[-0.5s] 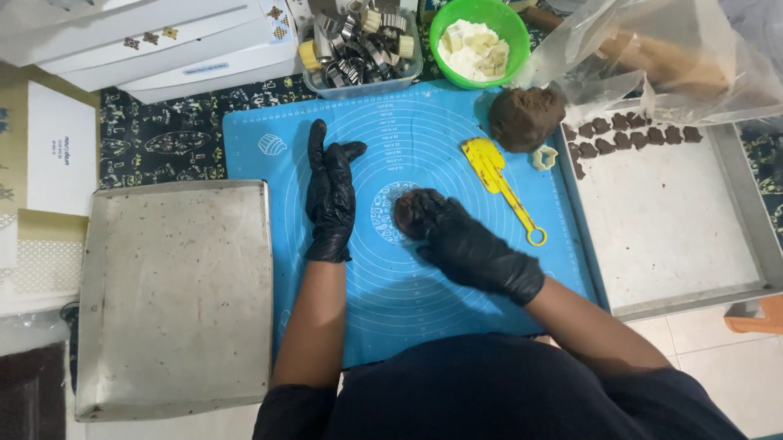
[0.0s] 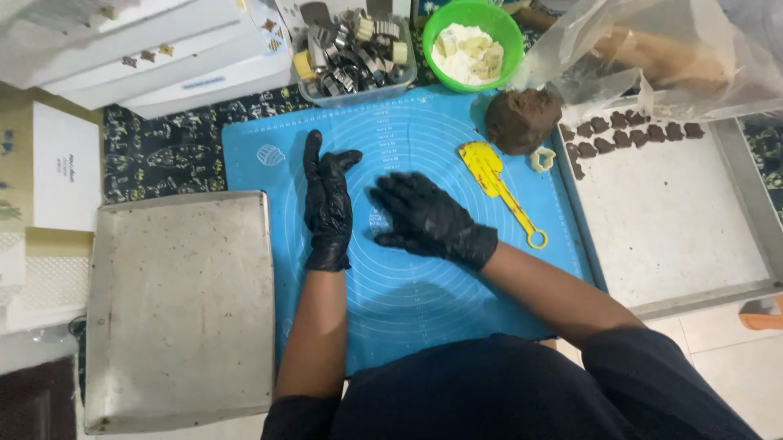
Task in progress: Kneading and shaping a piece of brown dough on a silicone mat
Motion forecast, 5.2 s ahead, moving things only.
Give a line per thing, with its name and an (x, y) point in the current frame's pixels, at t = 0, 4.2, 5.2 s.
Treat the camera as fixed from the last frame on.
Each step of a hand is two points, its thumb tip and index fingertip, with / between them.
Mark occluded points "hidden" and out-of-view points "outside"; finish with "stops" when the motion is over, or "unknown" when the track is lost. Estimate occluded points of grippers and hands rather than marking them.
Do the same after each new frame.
right hand: (375, 236)/(369, 192) (432, 169)/(418, 162) (408, 206)/(408, 190)

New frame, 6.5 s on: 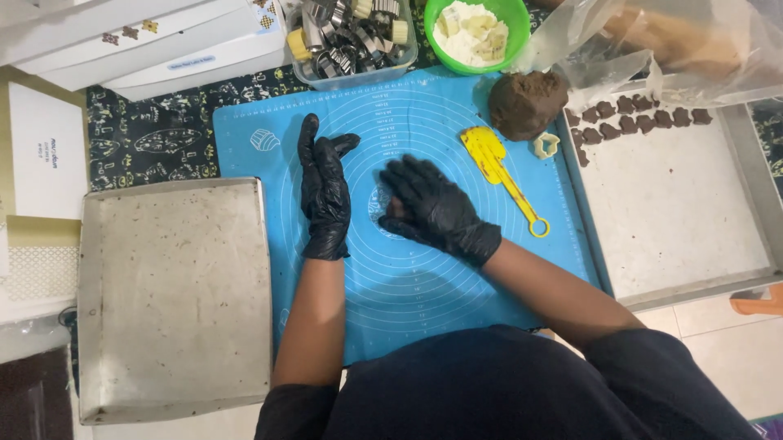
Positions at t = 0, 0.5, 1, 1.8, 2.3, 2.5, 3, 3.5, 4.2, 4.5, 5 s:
small piece of brown dough: (399, 208) (412, 193) (420, 192) (430, 190) (432, 185) (430, 211) (434, 210) (428, 219) (418, 233) (413, 228) (405, 220)
left hand: (316, 159)/(308, 123) (321, 159)/(313, 124) (331, 160)/(328, 127) (394, 162)/(389, 143) (425, 187)/(421, 150) (406, 171)/(399, 157) (431, 191)/(409, 150) (362, 170)/(367, 141) (367, 163)/(363, 135) (326, 161)/(322, 135) (306, 149)/(312, 133)
right hand: (387, 220)/(382, 172) (394, 208)/(391, 163) (388, 257)/(380, 199) (451, 177)/(448, 149) (435, 221)/(439, 171) (457, 206)/(441, 166) (450, 204)/(437, 166) (393, 232)/(396, 192) (439, 178)/(431, 162) (383, 270)/(375, 228) (407, 234)/(389, 211)

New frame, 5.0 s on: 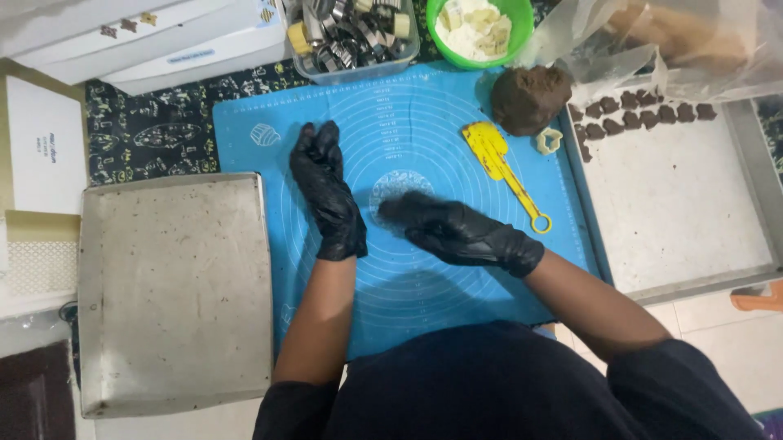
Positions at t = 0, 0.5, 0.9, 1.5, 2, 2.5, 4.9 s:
small piece of brown dough: (404, 214) (406, 225) (404, 203) (387, 209) (436, 195) hidden (430, 194)
left hand: (304, 143)/(310, 127) (272, 137)/(273, 122) (261, 136)/(272, 120) (274, 145)/(274, 121) (280, 157)/(277, 127) (286, 149)/(279, 123) (401, 180)/(398, 150)
right hand: (405, 228)/(388, 205) (397, 235)/(390, 208) (376, 299)/(341, 276) (387, 229)/(380, 180) (441, 179)/(431, 148) (395, 210)/(402, 179) (472, 152)/(469, 125)

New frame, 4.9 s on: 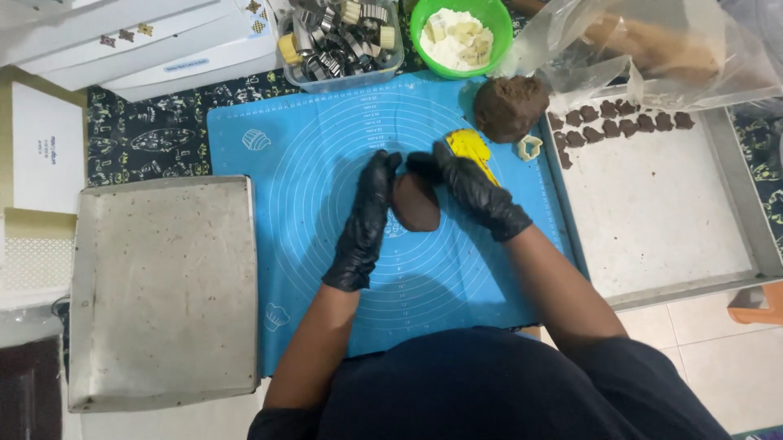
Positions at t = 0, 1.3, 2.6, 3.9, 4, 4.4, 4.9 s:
small piece of brown dough: (415, 202) (417, 201) hidden (438, 201) (433, 198) (416, 210) (410, 213)
left hand: (385, 188)/(383, 159) (430, 224)/(388, 180) (472, 208)/(454, 147) (461, 184)/(426, 130) (446, 183)/(408, 127) (350, 175)/(352, 141) (354, 180)/(359, 148)
right hand: (456, 162)/(453, 136) (419, 217)/(424, 172) (478, 204)/(495, 173) (483, 228)/(492, 188) (487, 229)/(492, 188) (437, 252)/(433, 197) (418, 228)/(408, 183)

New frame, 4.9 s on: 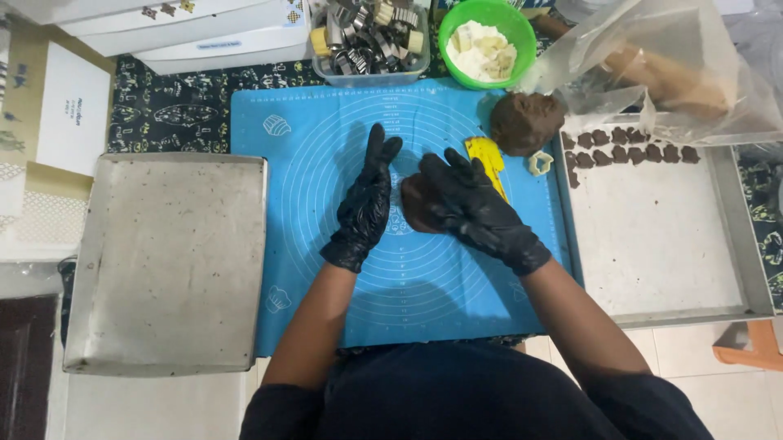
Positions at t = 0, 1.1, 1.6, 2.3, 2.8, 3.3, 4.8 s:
left hand: (369, 166)/(377, 136) (416, 199)/(415, 153) (436, 205)/(421, 156) (378, 167)/(378, 130) (377, 167)/(370, 129) (413, 191)/(395, 146) (425, 186)/(396, 124)
right hand: (427, 220)/(423, 174) (433, 225)/(420, 195) (434, 238)/(427, 169) (404, 246)/(402, 195) (389, 235)/(390, 183) (503, 152)/(454, 128) (413, 238)/(417, 201)

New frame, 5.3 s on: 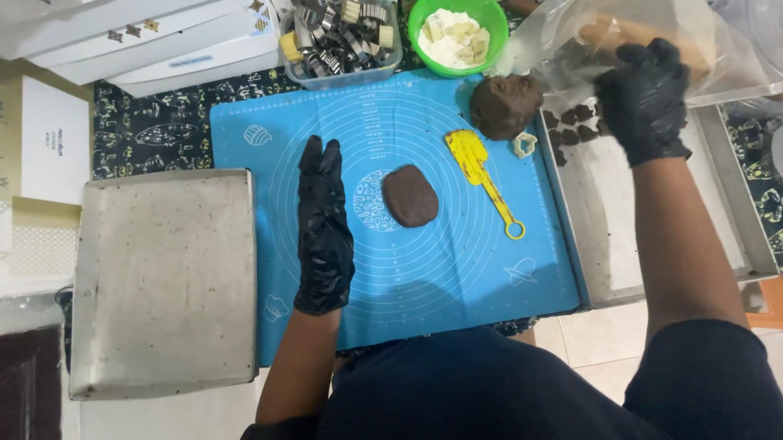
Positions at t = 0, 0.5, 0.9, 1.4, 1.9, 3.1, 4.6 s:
clear plastic sheet: (642, 49) (646, 29) (416, 156) (412, 187) (401, 191) (403, 194) (391, 172)
left hand: (310, 205)/(311, 148) (383, 166)/(303, 114) (317, 209)/(274, 166) (283, 247)/(218, 211) (353, 234)/(313, 183) (357, 150)/(343, 113) (413, 234)/(403, 251)
right hand: (611, 90)/(609, 69) (515, 105)/(523, 81) (379, 278)/(377, 246) (462, 279)/(445, 254) (463, 282)/(458, 263) (468, 252)/(460, 228) (466, 264)/(463, 259)

